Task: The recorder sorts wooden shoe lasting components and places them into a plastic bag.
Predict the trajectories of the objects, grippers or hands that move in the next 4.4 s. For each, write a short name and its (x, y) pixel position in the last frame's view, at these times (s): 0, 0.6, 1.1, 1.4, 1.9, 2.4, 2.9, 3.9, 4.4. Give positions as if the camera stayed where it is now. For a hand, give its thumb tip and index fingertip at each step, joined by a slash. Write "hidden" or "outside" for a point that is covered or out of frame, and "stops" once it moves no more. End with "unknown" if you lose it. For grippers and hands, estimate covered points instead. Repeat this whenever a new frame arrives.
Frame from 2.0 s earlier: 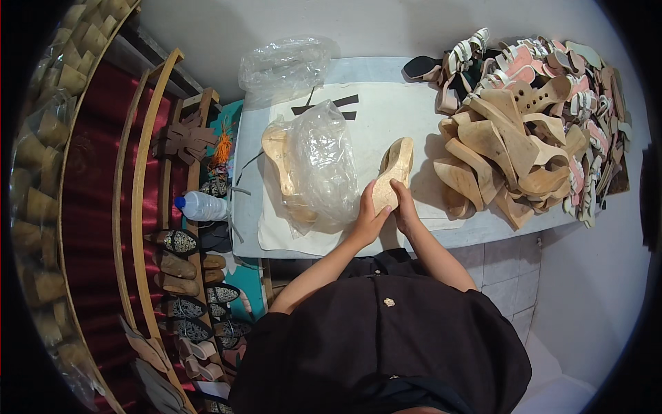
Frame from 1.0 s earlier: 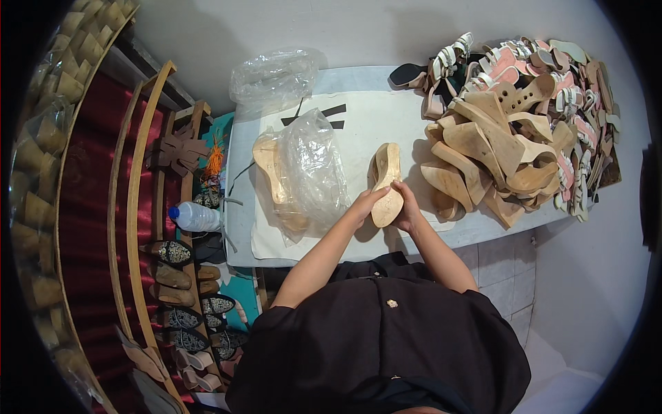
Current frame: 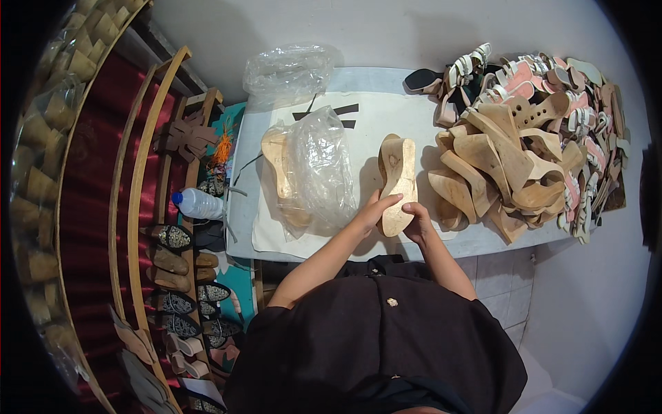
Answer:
stacked pair of wooden wedge soles: (397, 184) (352, 177) (329, 166) (314, 170) (308, 173) (302, 159) (306, 162) (314, 176) (315, 176)
clear plastic bag with wooden soles: (311, 172) (311, 172) (311, 172) (289, 171) (292, 174) (293, 173) (307, 175) (315, 182) (310, 183)
left hand: (397, 195)/(394, 190) (354, 187)/(338, 182) (332, 191)/(314, 179) (322, 202)/(310, 190) (317, 215)/(307, 212) (323, 192)/(320, 169) (325, 195)/(323, 175) (312, 207)/(280, 181) (266, 183)/(259, 178)
right hand: (405, 207)/(392, 194) (370, 189)/(349, 187) (336, 169)/(319, 173) (320, 170)/(308, 172) (309, 169)/(298, 174) (314, 177)/(312, 179) (345, 181)/(350, 181) (326, 201)/(332, 182) (321, 174)/(316, 169)

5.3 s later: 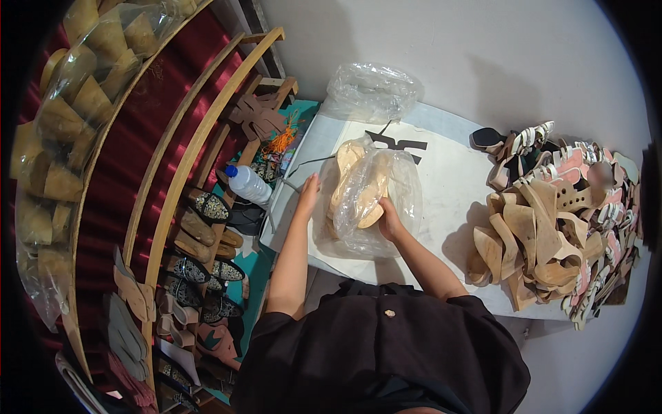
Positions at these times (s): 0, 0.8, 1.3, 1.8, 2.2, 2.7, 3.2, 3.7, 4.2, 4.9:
stacked pair of wooden wedge soles: (371, 195) (362, 195) (354, 193) (354, 192) (351, 183) (349, 184) (353, 185) (347, 186) (352, 185) (353, 190)
clear plastic bag with wooden soles: (372, 197) (359, 197) (352, 193) (354, 195) (355, 198) (352, 195) (353, 195) (351, 193) (356, 193) (354, 202)
left hand: (314, 173)/(314, 175) (328, 232)/(304, 213) (328, 230)/(307, 215) (369, 257)/(366, 243) (369, 261)/(371, 259) (356, 239)/(354, 226) (351, 218)/(336, 185) (349, 216)/(327, 192) (357, 211)/(335, 187) (330, 187)/(312, 167)
right hand: (380, 198)/(371, 192) (369, 197)/(359, 194) (361, 193)/(352, 189) (358, 191)/(351, 197) (354, 184)/(354, 184) (358, 195)/(360, 189) (353, 223)/(366, 203) (349, 222)/(354, 206) (352, 225)/(356, 210) (392, 226)/(398, 212)

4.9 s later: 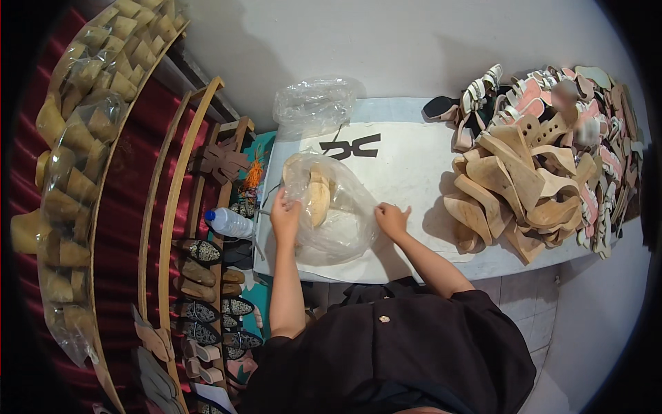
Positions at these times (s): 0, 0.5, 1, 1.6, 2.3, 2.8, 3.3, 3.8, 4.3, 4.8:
stacked pair of wooden wedge soles: (318, 197) (318, 197) (323, 181) (317, 170) (323, 184) stops
clear plastic bag with wooden soles: (329, 209) (328, 201) (339, 200) (343, 199) (342, 202) (337, 204) (342, 198) (343, 203) (346, 200) (349, 204)
left hand: (300, 202)/(281, 188) (363, 225)/(358, 202) (327, 204)/(327, 186) (338, 198)/(339, 184) (346, 200)/(351, 186) (333, 198)/(344, 181) (332, 195)/(340, 184) (334, 196)/(342, 181) (332, 197)/(339, 179) (322, 187)/(324, 172)
right hand: (373, 222)/(377, 208) (341, 174)/(352, 149) (359, 160)/(372, 138) (388, 181)/(386, 163) (396, 178)/(395, 172) (372, 176)/(369, 171) (396, 176)/(406, 159) (381, 254)/(375, 250) (367, 256)/(369, 246) (435, 243)/(441, 224)

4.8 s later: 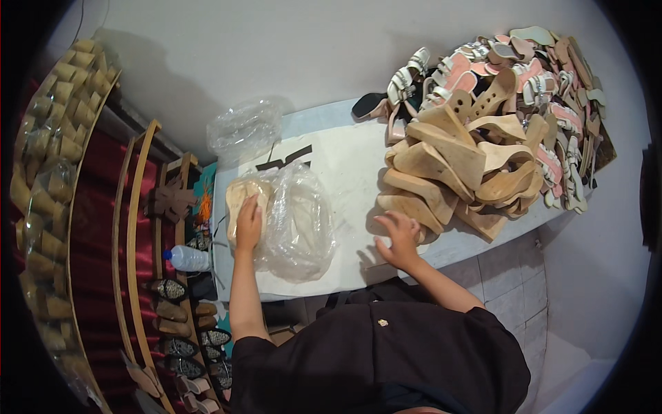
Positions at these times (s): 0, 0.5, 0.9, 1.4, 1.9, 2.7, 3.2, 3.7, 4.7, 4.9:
wooden wedge sole with drilled holes: (409, 210) (409, 210) (403, 206) (398, 219) (391, 221) (368, 224) (373, 241) stops
wooden wedge sole: (420, 190) (420, 190) (420, 190) (420, 190) (420, 190) (420, 190) (420, 190) (407, 210) (375, 214) (378, 214)
large wooden wedge sole with drilled holes: (431, 167) (431, 167) (431, 167) (431, 167) (431, 167) (431, 167) (431, 167) (431, 167) (430, 191) (429, 181)
left hand: (257, 210)/(256, 195) (363, 192)/(358, 182) (404, 213)/(387, 193) (389, 233)/(375, 210) (385, 239)/(347, 194) (381, 259)/(402, 247) (392, 236)/(385, 203) (395, 209)/(386, 192) (354, 210)/(342, 192) (357, 212)/(344, 192)
right hand: (378, 242)/(378, 222) (442, 214)/(450, 198) (432, 210)/(440, 191) (433, 216)/(439, 193) (429, 214)/(440, 193) (427, 224)/(438, 202) (427, 233)/(435, 208) (425, 239)/(432, 208) (443, 208)/(455, 191) (438, 189)/(443, 170)

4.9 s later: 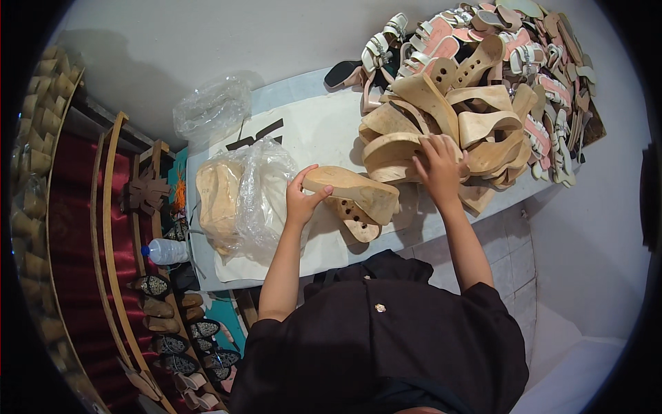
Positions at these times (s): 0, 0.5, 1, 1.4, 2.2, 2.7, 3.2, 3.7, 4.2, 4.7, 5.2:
wooden wedge sole with drilled holes: (356, 219) (356, 219) (356, 219) (356, 219) (356, 219) (356, 219) (361, 228) (360, 235) (336, 236) (342, 229) (332, 227)
wooden wedge sole: (353, 190) (349, 191) (354, 200) (349, 204) (343, 200) (345, 198) (342, 196) (337, 198) (327, 191) (306, 186) (288, 184)
right hand: (418, 160)/(424, 140) (402, 184)/(416, 152) (371, 232)/(384, 213) (364, 230)/(378, 213) (359, 225)/(377, 214) (351, 224)/(369, 212) (386, 210)/(380, 205) (366, 215)/(364, 218) (342, 221)/(342, 196) (328, 206)/(328, 183) (317, 201)/(313, 183)

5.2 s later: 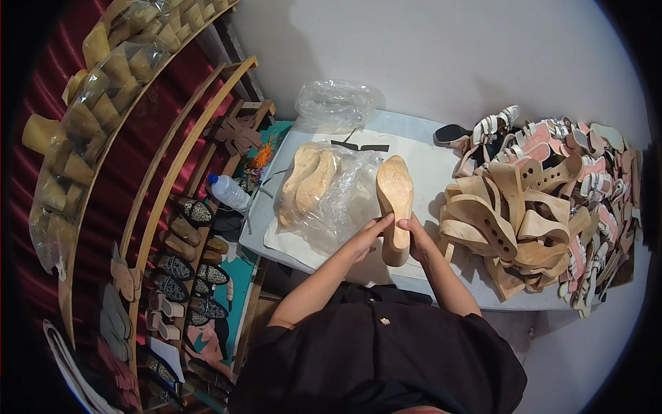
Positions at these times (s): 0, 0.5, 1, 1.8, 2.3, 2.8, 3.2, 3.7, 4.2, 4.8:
wooden wedge sole with drilled holes: (395, 250) (389, 238) (385, 240) (378, 244) (367, 225) (361, 224) (350, 213) (343, 209) hidden hidden
wooden wedge sole: (395, 196) (391, 196) (383, 201) (369, 208) (363, 191) (359, 199) (355, 192) (351, 187) (346, 185) (347, 182)
left hand: (389, 215)/(390, 221) (375, 226)/(360, 201) (348, 225)/(328, 191) (328, 211)/(325, 198) (338, 213)/(311, 191) (335, 223)/(315, 200) (344, 233)/(337, 228) (352, 252)/(353, 248) (352, 254)/(358, 250) (347, 251)/(347, 249)
right hand: (399, 223)/(397, 208) (402, 214)/(388, 212) (393, 214)/(379, 217) (380, 215)/(369, 222) (371, 193)/(358, 203) (359, 193)/(349, 208) (349, 181)/(341, 193) (346, 182)/(340, 191) (336, 187)/(351, 191) (339, 186)/(354, 181)

